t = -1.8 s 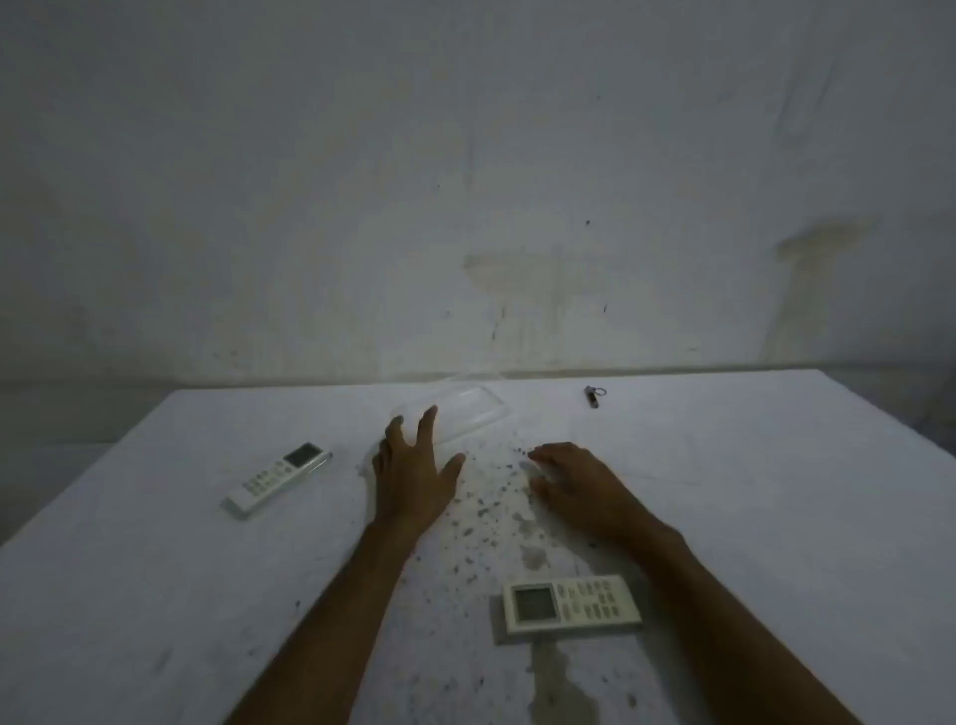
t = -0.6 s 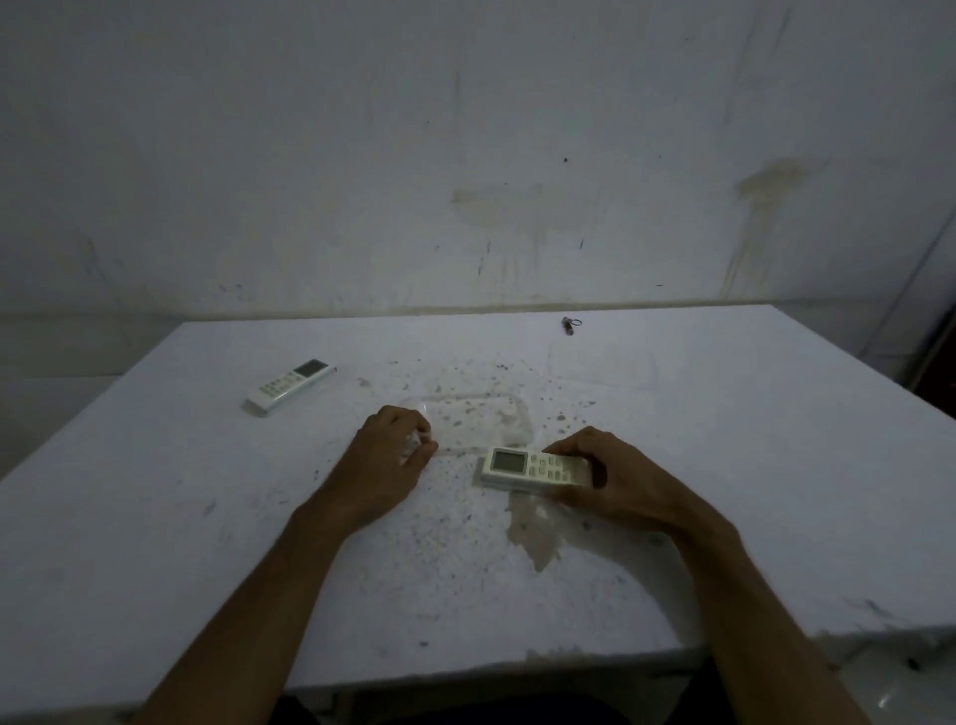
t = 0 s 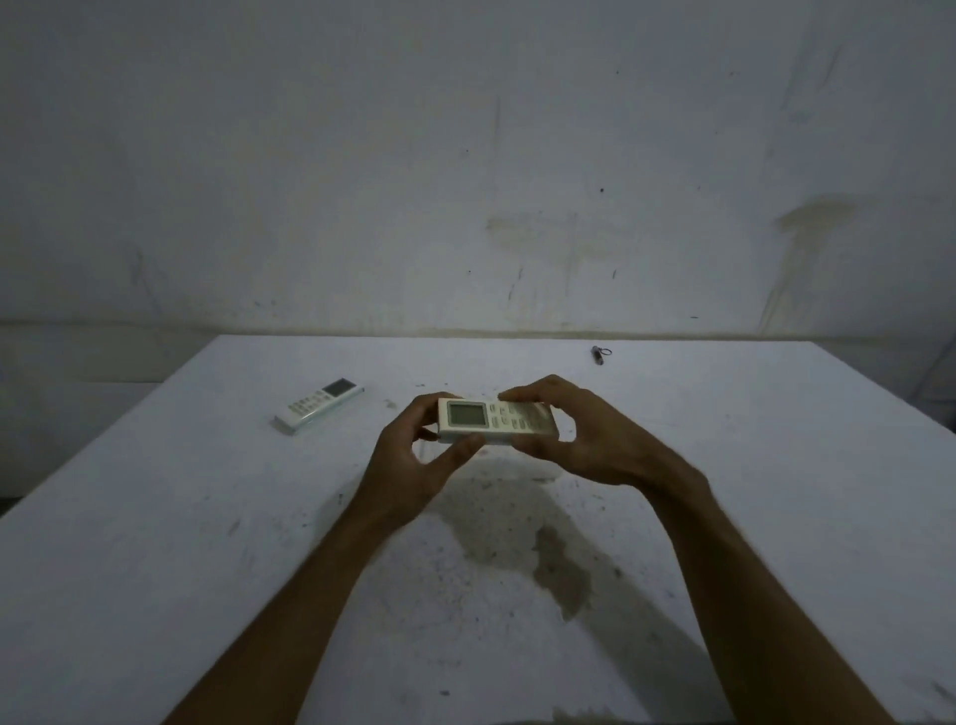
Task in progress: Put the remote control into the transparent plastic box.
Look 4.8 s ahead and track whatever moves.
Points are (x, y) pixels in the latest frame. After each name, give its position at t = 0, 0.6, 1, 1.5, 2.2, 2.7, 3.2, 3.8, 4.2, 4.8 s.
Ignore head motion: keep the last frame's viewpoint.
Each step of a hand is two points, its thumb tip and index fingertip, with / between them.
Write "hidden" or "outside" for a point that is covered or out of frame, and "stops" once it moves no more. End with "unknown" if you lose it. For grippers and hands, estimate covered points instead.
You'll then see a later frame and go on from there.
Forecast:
cream remote control: (497, 419) (494, 435) (508, 433) (525, 432) stops
white remote control: (320, 404) (320, 404) (320, 404) (320, 404) (320, 404) (338, 404) (482, 381) (506, 408) (514, 425) (534, 450)
left hand: (475, 434)/(459, 401) (487, 481)/(444, 393) (486, 457)/(453, 407) (489, 462)/(459, 408) (407, 389)/(391, 385) (342, 417)/(349, 394) (484, 369)/(471, 365) (487, 382)/(479, 358) (493, 411)/(491, 401) (517, 437)/(503, 429)
right hand: (515, 438)/(503, 395) (500, 447)/(489, 418) (506, 442)/(508, 416) (528, 443)/(530, 420) (551, 395)/(547, 395) (569, 402)/(556, 394) (544, 390)/(537, 382) (538, 396)/(516, 389) (585, 380)/(568, 375) (586, 416)/(567, 402)

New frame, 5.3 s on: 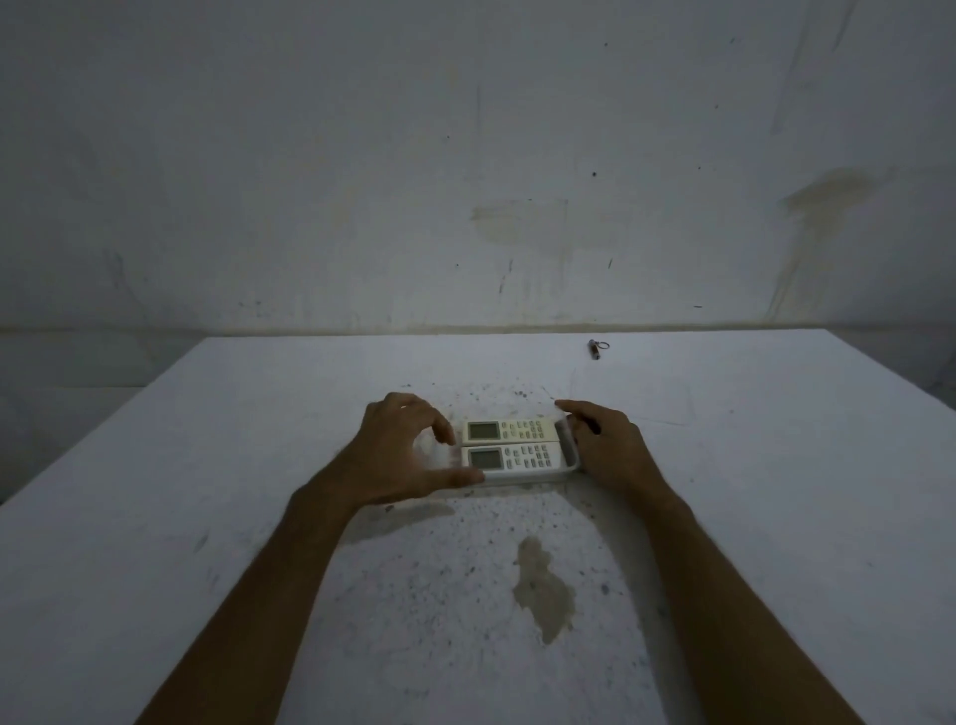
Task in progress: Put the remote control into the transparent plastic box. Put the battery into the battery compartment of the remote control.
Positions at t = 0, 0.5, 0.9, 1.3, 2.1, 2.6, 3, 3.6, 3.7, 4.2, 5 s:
small red keychain gadget: (595, 348) (595, 348) (595, 348) (595, 348) (591, 336) (513, 346) (472, 389) (480, 408) (487, 412) (473, 412) (447, 458)
left hand: (479, 472)/(452, 442) (484, 483)/(462, 444) (487, 453)/(458, 444) (572, 379)/(552, 379) (599, 334)/(575, 342) (505, 339)/(517, 361) (461, 391)/(483, 395) (484, 429)/(466, 411) (485, 433)/(475, 408) (477, 425)/(466, 414) (474, 480)/(433, 405)
right hand: (578, 419)/(560, 403) (578, 417)/(560, 401) (576, 419)/(559, 404) (604, 410)/(608, 393) (595, 404)/(614, 382) (576, 387)/(573, 365) (486, 396)/(476, 378) (495, 407)/(487, 385) (502, 408)/(494, 385) (485, 415)/(477, 401) (438, 443)/(442, 450)

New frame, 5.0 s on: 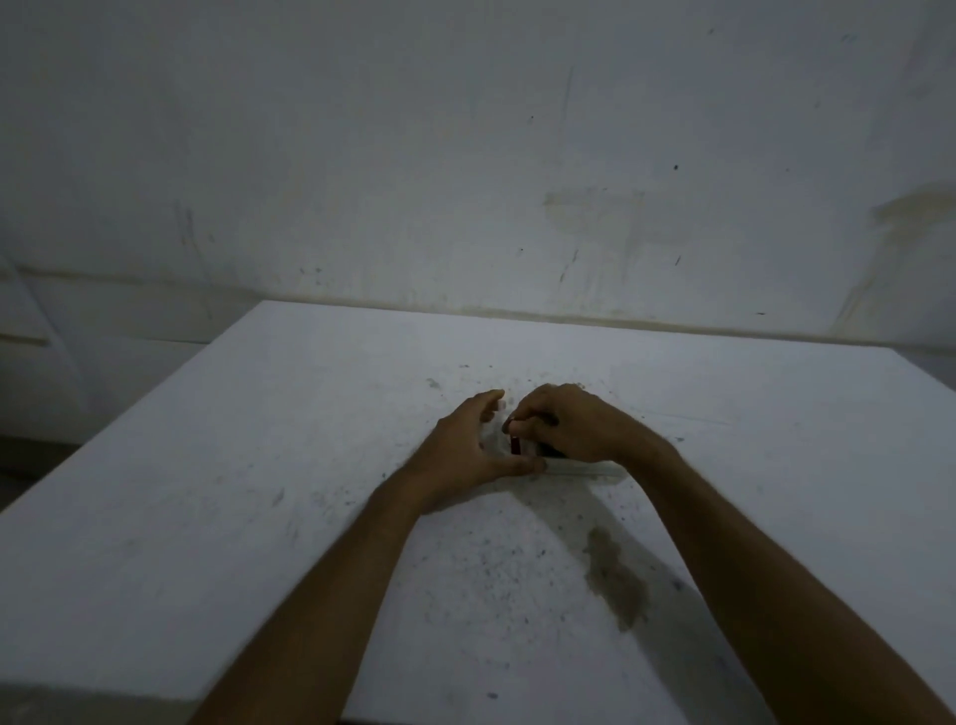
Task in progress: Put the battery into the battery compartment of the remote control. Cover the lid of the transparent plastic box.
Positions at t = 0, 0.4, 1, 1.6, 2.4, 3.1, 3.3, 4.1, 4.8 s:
transparent plastic lid: (708, 393) (708, 393) (708, 393) (708, 393) (674, 369) (571, 407) (565, 413) (563, 421) (570, 429)
left hand: (548, 465)/(502, 387) (548, 463)/(504, 391) (549, 465)/(501, 391) (713, 498)/(691, 481) (623, 403)/(592, 356) (501, 407)/(489, 394) (507, 397)/(494, 388) (502, 395)/(502, 383) (554, 434)/(519, 385)
right hand: (509, 426)/(509, 432) (509, 420)/(505, 412) (530, 412)/(523, 411) (715, 422)/(720, 412) (763, 382)/(733, 393) (644, 397)/(656, 383) (634, 400)/(641, 385) (627, 419)/(640, 406) (605, 390)/(620, 400)

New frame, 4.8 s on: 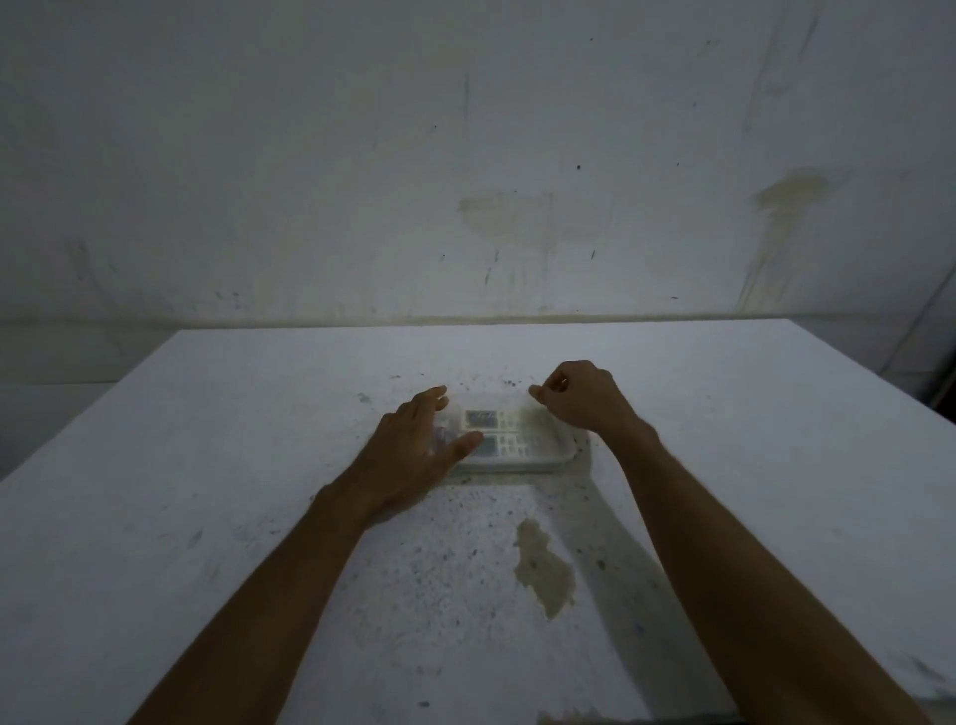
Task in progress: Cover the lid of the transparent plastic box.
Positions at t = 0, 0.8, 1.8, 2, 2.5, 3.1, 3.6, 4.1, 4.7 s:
left hand: (478, 434)/(447, 390) (551, 453)/(520, 393) (554, 457)/(522, 393) (553, 454)/(522, 392) (552, 455)/(527, 392) (549, 448)/(498, 403) (546, 441)/(505, 383) (490, 400)/(457, 375) (492, 405)/(467, 389)
right hand: (530, 386)/(546, 394) (547, 401)/(553, 415) (564, 431)/(565, 436) (560, 415)/(566, 432) (565, 393)/(560, 406) (556, 405)/(553, 407) (557, 404)/(552, 408) (556, 408)/(554, 414) (554, 406)/(551, 420)

